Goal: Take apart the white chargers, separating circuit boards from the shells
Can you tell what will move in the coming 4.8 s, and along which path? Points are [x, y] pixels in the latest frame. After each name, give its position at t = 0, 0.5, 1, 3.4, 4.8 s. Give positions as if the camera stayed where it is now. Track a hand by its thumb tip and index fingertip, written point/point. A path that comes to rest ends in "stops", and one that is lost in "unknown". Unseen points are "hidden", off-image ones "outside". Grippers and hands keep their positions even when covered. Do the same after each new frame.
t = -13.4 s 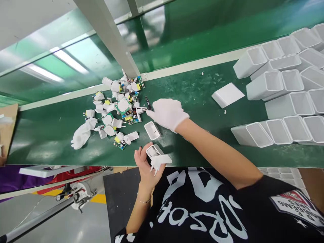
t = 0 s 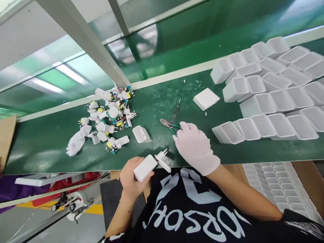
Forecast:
white charger shell: [145, 167] [145, 159] [145, 159] hidden [141, 162]
circuit board with white plug cap: [163, 161] [158, 161] [157, 166] hidden hidden
circuit board with yellow transformer and white plug cap: [113, 112] [113, 112] [113, 112] [113, 112] [117, 103]
green-handled cutting pliers: [171, 126] [171, 127] [173, 160] hidden [173, 131]
left hand: [153, 164]/[147, 156] [146, 166]/[142, 156] [143, 164]/[146, 146] unknown
right hand: [176, 136]/[178, 138] [176, 135]/[176, 140] [177, 165]/[197, 170] unknown

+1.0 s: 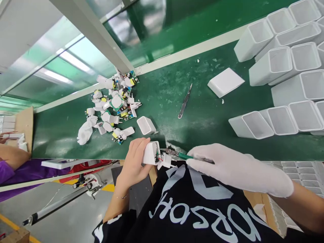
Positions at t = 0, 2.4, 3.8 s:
circuit board with yellow transformer and white plug cap: [116, 102] [116, 102] [116, 92]
green-handled cutting pliers: [181, 155] hidden [181, 123]

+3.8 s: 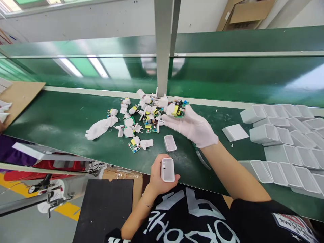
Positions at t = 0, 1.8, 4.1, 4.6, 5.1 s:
white charger shell: [168, 169] [221, 179] [231, 190] [229, 187] [223, 186]
circuit board with yellow transformer and white plug cap: [175, 109] [259, 184] hidden hidden [240, 193]
left hand: [178, 176]/[170, 161] [220, 178]/[227, 155] [236, 185]/[234, 175] [231, 181]/[233, 173] [226, 180]/[230, 171]
right hand: [182, 106]/[174, 106] [257, 176]/[239, 164] unknown

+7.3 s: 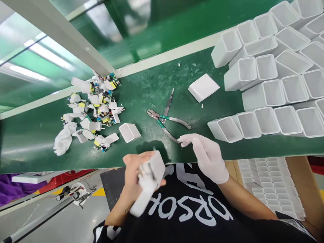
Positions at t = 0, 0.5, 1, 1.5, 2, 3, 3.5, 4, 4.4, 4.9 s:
white charger shell: [154, 169] [128, 154] [135, 149] [136, 167] [122, 166] [125, 181] [118, 235] [129, 193] [135, 172] [140, 153]
circuit board with yellow transformer and white plug cap: [146, 184] [105, 139] [115, 140] [142, 176] [131, 172] [134, 187] hidden hidden hidden [155, 160]
green-handled cutting pliers: [164, 121] [164, 121] [164, 121] [161, 119] [161, 135] [161, 178] [170, 230] [169, 214] [176, 155] [164, 118]
left hand: [165, 169]/[153, 153] [100, 151]/[145, 138] [109, 142]/[152, 133] [154, 174]/[134, 153] [139, 165]/[124, 150] [125, 175]/[130, 161] [100, 238]/[129, 214] unknown
right hand: [191, 140]/[179, 142] [188, 141]/[177, 142] [184, 142]/[175, 142] [160, 131]/[169, 132] [161, 158]/[162, 158] [178, 192]/[179, 204] [186, 234]/outside [197, 225]/[221, 238] [186, 171]/[190, 179] [153, 159]/[151, 149]

